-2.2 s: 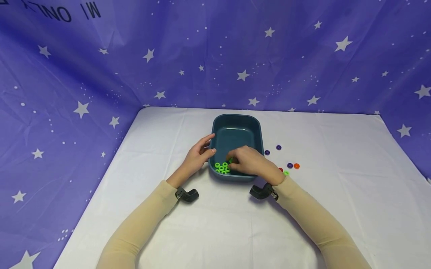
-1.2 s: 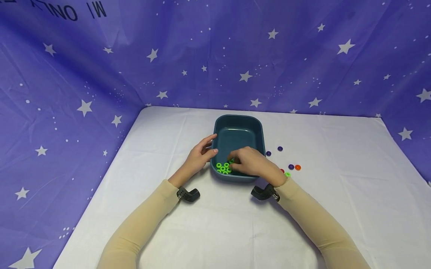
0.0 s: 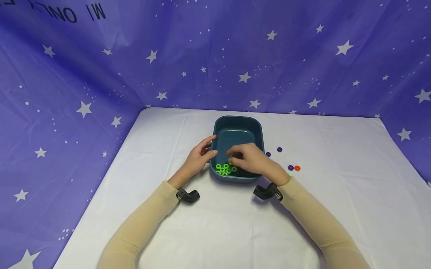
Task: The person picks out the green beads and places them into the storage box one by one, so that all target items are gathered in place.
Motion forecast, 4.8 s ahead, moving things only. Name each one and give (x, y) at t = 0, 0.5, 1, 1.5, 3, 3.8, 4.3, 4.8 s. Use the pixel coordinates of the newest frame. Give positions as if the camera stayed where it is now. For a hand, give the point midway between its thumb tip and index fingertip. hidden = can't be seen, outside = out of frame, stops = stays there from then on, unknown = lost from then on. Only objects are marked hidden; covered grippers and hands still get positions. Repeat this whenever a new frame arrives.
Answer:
green ring bead: hidden (271, 172) (271, 172) (270, 171) (267, 145) (233, 157) (233, 163) hidden
right hand: (227, 159) (264, 145) (275, 165) (271, 174) (267, 147) (231, 159) stops

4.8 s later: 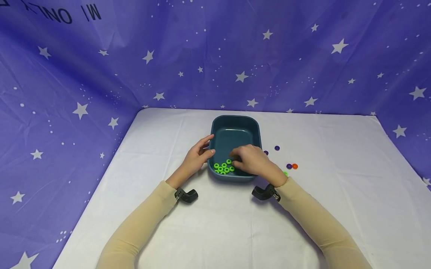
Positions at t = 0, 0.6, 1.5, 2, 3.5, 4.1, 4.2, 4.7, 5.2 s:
green ring bead: (285, 173) (285, 173) (285, 173) (284, 174) (253, 148) (229, 154) (229, 153) (230, 156) (215, 155)
right hand: (231, 160) (239, 151) (287, 162) (286, 174) (253, 149) (227, 155) stops

